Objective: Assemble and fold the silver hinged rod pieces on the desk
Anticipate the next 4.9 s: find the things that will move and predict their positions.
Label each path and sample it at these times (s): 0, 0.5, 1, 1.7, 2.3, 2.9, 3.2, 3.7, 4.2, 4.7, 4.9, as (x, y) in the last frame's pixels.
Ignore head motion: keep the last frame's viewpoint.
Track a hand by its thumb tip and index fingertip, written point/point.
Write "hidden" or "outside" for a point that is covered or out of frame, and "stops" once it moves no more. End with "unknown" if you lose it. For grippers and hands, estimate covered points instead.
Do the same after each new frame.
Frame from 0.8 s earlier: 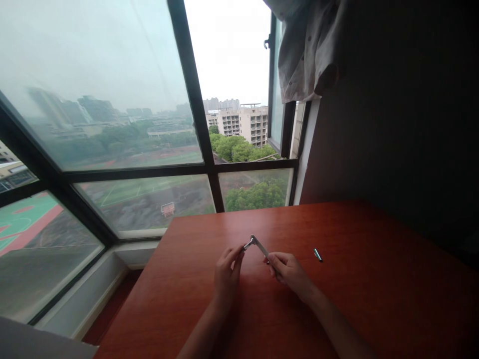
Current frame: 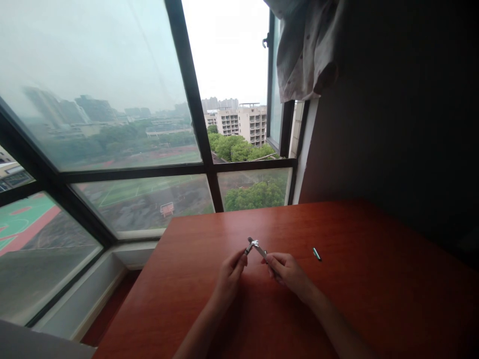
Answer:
gray toothbrush: (266, 258) (270, 252) (269, 252) (270, 251) (270, 252) (273, 252) (276, 251) (273, 254) (269, 259) (271, 256) (273, 253)
right hand: (267, 255)/(263, 265) (270, 251)/(264, 259) (269, 255)/(264, 255) (271, 254)/(266, 252) (272, 254)/(268, 263) (274, 254)/(268, 257) (275, 252)/(270, 253) (274, 256)/(268, 258) (271, 261)/(266, 261) (273, 258)/(267, 258) (274, 255)/(269, 255)

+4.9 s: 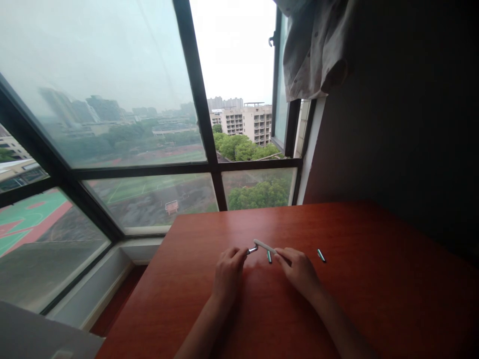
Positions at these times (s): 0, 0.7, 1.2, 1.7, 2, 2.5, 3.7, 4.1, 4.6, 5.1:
gray toothbrush: (276, 252) (272, 255) (271, 260) (269, 263) (272, 262) (273, 259) (273, 257) stops
left hand: (245, 257)/(250, 252) (245, 252)/(244, 244) (245, 253)/(246, 246) (242, 253)/(244, 245) (244, 254)/(247, 247) stops
right hand: (277, 255)/(272, 255) (273, 254)/(268, 263) (272, 256)/(264, 263) (269, 259)/(263, 268) (272, 257)/(265, 265) (274, 254)/(266, 260) (272, 254)/(266, 262) (274, 255)/(269, 258) (275, 256)/(269, 258) (273, 253)/(270, 263)

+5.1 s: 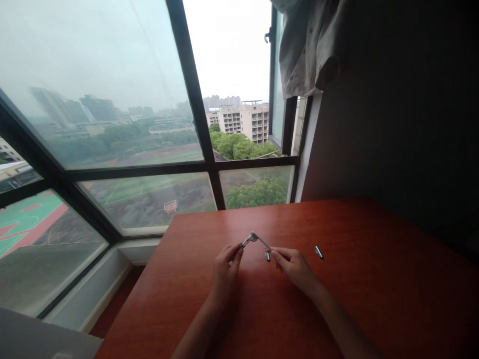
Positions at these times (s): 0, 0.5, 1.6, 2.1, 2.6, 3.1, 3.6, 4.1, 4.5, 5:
gray toothbrush: (272, 251) (273, 253) (270, 256) (271, 251) (272, 250) (275, 250) (306, 250) (307, 250) (310, 254) (310, 254)
right hand: (272, 251)/(269, 261) (272, 252)/(269, 262) (271, 253)/(265, 262) (271, 253)/(268, 262) (273, 253)/(268, 258) (275, 250)/(270, 256) (303, 246)/(303, 252) (306, 249)/(306, 252) (280, 259)/(274, 245) (271, 259)/(272, 260)

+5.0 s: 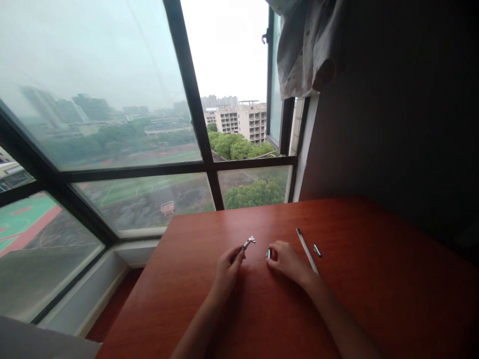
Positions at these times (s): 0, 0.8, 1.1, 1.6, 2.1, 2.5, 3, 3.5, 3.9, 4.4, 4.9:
silver razor handle: (242, 249) (256, 255) (255, 254) (255, 254) (257, 254) (257, 254) (257, 254) (256, 255) (251, 251) (260, 257) (295, 248)
razor blade cartridge: (269, 254) (268, 241) (266, 242) (266, 241) (268, 241) (268, 241) (267, 242) (266, 243) (260, 237) (263, 238) (287, 231)
left hand: (246, 253)/(247, 248) (259, 262)/(261, 255) (258, 261)/(261, 255) (259, 261)/(260, 262) (260, 261)/(262, 259) (259, 261)/(261, 256) (259, 262)/(262, 262) (258, 262)/(261, 260) (255, 257)/(255, 258) (261, 259)/(266, 265) (263, 265)/(266, 266)
right hand: (270, 258)/(271, 259) (274, 246)/(266, 236) (271, 248)/(265, 237) (270, 250)/(263, 238) (273, 249)/(267, 236) (273, 249)/(266, 238) (273, 250)/(264, 238) (271, 250)/(262, 239) (270, 246)/(262, 239) (261, 253)/(259, 253) (294, 243)/(294, 246)

